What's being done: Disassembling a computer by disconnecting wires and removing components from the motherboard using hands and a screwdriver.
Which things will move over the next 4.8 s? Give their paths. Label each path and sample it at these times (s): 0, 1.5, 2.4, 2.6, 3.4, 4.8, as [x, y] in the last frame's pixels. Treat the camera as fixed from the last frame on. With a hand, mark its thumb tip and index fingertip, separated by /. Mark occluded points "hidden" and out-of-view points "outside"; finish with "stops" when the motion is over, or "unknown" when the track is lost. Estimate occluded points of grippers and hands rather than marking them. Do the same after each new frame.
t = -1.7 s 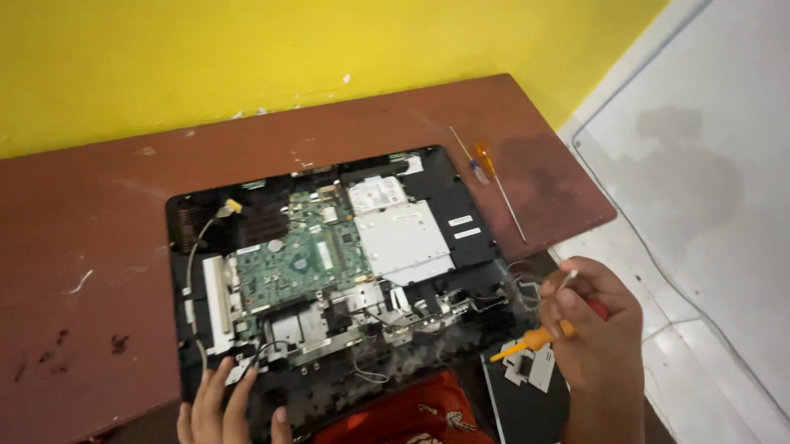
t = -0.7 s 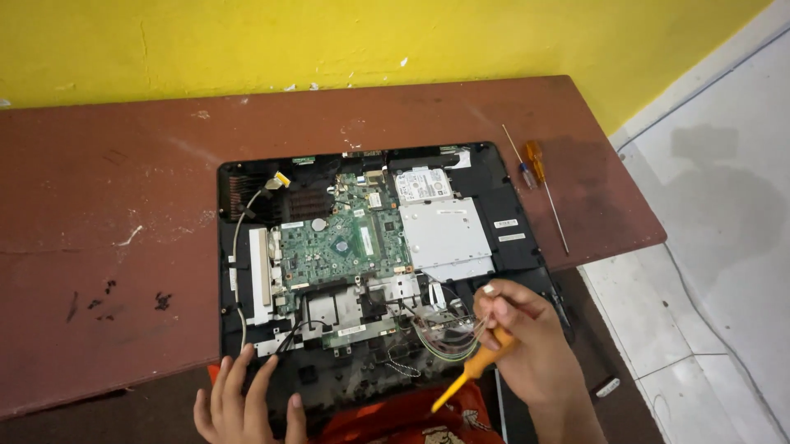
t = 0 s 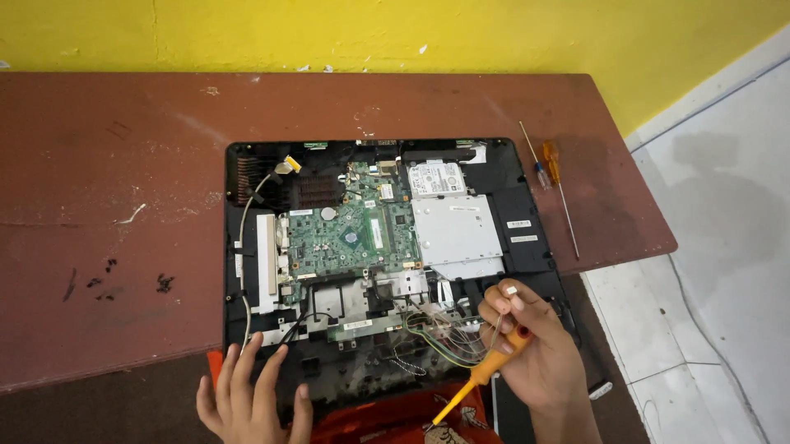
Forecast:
orange screwdriver with red-ended handle: [489, 364] [468, 319] stops
thin wire bundle with white connector: [449, 342] [402, 350] stops
left hand: [302, 377]/[285, 350] [311, 374]/[301, 349] stops
right hand: [508, 299]/[513, 303] [394, 335]/[397, 328] [398, 340]/[398, 336] [397, 339]/[395, 335] [401, 336]/[397, 334] [395, 339]/[398, 335]

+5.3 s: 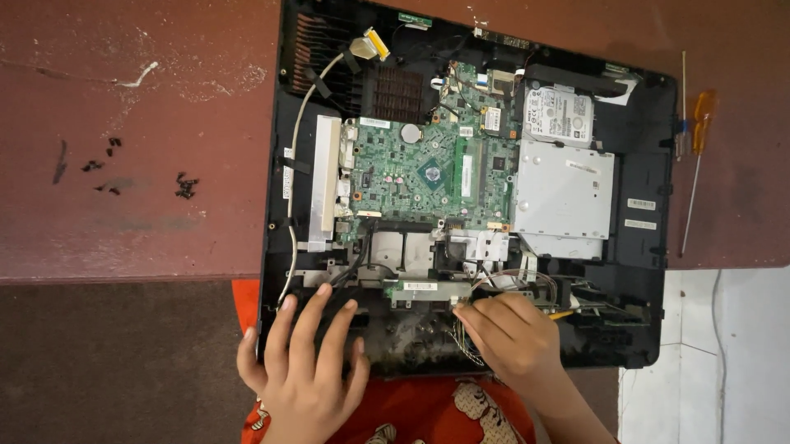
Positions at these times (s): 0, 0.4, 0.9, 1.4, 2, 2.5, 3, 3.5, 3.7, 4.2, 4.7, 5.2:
orange screwdriver with red-ended handle: [554, 317] [555, 316] [558, 325] [559, 352] [576, 330] stops
thin wire bundle with white connector: [462, 332] [462, 330] [464, 319] [470, 323] [478, 301] [478, 305] [475, 300] stops
left hand: [355, 335]/[349, 307] [356, 334]/[350, 307] [371, 358]/[366, 323] [463, 345]/[465, 348] [462, 308]/[456, 313] [451, 309]/[456, 295] [444, 302]/[442, 272] [446, 296]/[451, 282] [434, 296]/[456, 285] [437, 294]/[456, 282] [445, 292]/[456, 283] [424, 294]/[455, 280]
right hand: [456, 313]/[458, 314] [455, 311]/[459, 308] [468, 331]/[478, 338] [470, 380]/[469, 363] [460, 332]/[474, 321] [470, 315]/[476, 316] [465, 318]/[478, 323] [467, 317]/[479, 318] [467, 315]/[479, 316] [468, 311]/[474, 316] [470, 312]/[478, 324] [468, 308]/[484, 329]

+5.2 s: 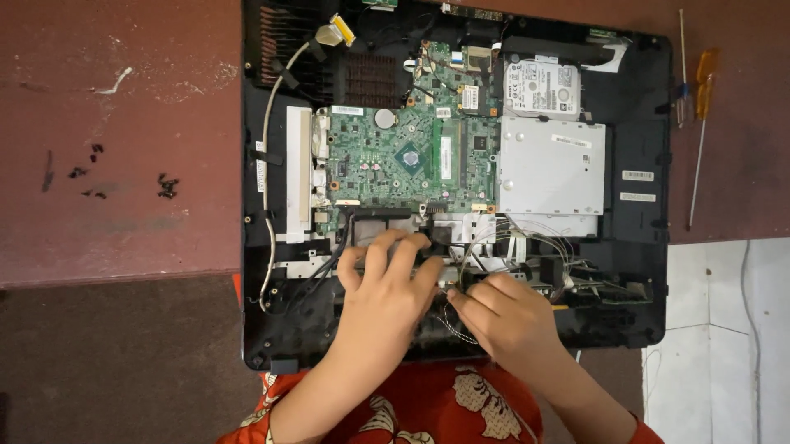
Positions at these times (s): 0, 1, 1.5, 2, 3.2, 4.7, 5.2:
orange screwdriver with red-ended handle: [558, 307] [564, 307] [649, 342] [677, 368] hidden [681, 381] [686, 392]
thin wire bundle with white connector: [457, 284] [450, 279] [471, 306] stops
left hand: [405, 281]/[433, 265] [428, 285]/[435, 272] [428, 286]/[433, 271] [430, 284]/[433, 272] [427, 283]/[434, 274] stops
right hand: [450, 293]/[467, 314] [451, 291]/[450, 277] [609, 298]/[594, 285] [552, 291]/[574, 299] [579, 293]/[570, 279] [571, 342]/[557, 329] [579, 336]/[549, 301]

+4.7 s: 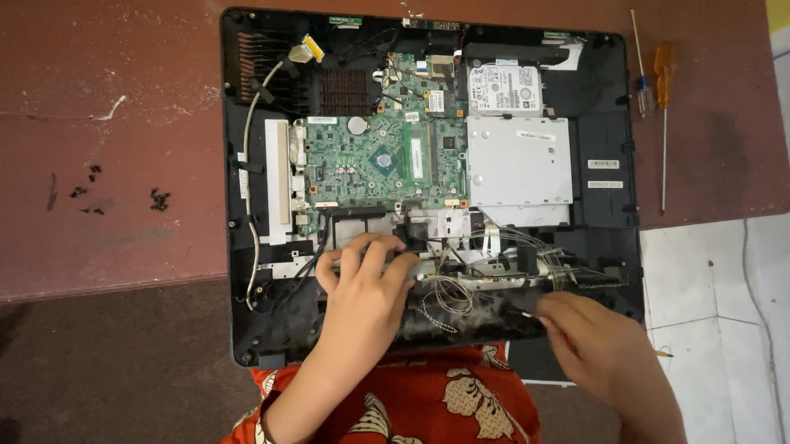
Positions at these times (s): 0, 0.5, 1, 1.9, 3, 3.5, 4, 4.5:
orange screwdriver with red-ended handle: [658, 353] [658, 360] [557, 319] [559, 322] [563, 318] [561, 318] [548, 315] [536, 303]
right hand: [553, 325]/[539, 312] [557, 316]/[527, 284] [450, 293]/[449, 274] [453, 310]/[461, 288] [454, 304]/[465, 286] [456, 302]/[462, 284] [447, 305]/[447, 284] [457, 305]/[441, 295]

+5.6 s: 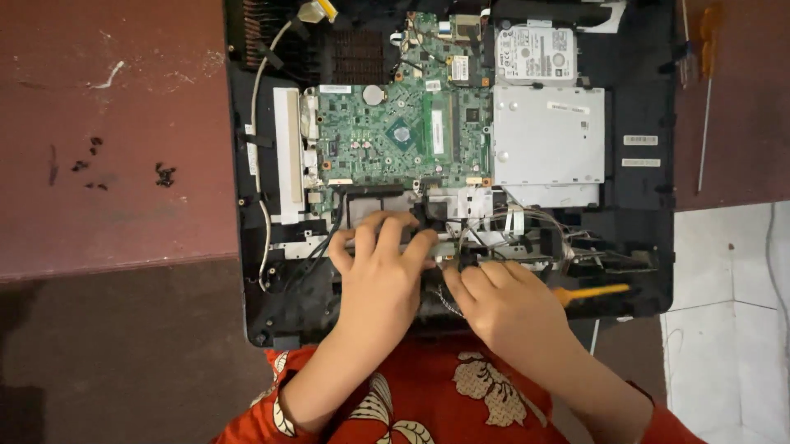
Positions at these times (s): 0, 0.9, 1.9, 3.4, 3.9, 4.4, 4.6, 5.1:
orange screwdriver with red-ended handle: [565, 296] [737, 310] [566, 290] [564, 278] [558, 275] stops
thin wire bundle with white connector: [452, 266] [478, 277] [452, 266] [452, 260] stops
left hand: [419, 252]/[427, 238] [420, 253]/[428, 242] [414, 256]/[427, 240] [429, 257]/[434, 256] [408, 260]/[423, 237] stops
right hand: [468, 285]/[452, 270] [757, 305]/[774, 337] [449, 275]/[452, 276] [452, 279]/[453, 272] [448, 269]/[450, 271] stops

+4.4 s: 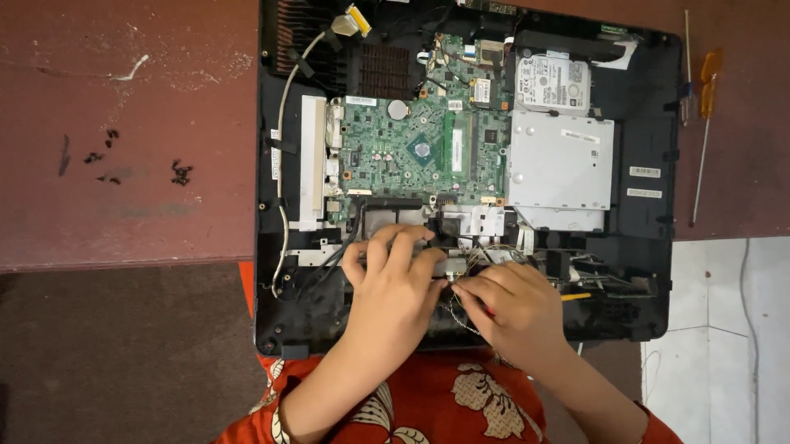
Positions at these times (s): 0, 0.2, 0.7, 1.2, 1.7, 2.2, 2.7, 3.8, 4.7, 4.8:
orange screwdriver with red-ended handle: [568, 297] [567, 297] [566, 297] [563, 297] [570, 315] [579, 313] [572, 312] [581, 311] [573, 311] [572, 311]
left hand: [435, 277]/[437, 260] [437, 278]/[437, 259] [439, 277]/[439, 257] [441, 276]/[437, 259] [429, 279]/[452, 262] [437, 271]/[452, 272] [425, 273]/[452, 269] [413, 296]/[438, 281] [435, 277]/[440, 251] [439, 280]/[439, 256]
right hand: [457, 288]/[462, 287] [457, 286]/[463, 286] [456, 285]/[462, 284] [455, 287]/[460, 283] [461, 301]/[465, 294] [457, 307]/[472, 285] [470, 299]/[466, 284] [466, 307]/[465, 300] [467, 289]/[482, 305] [466, 290]/[482, 305]

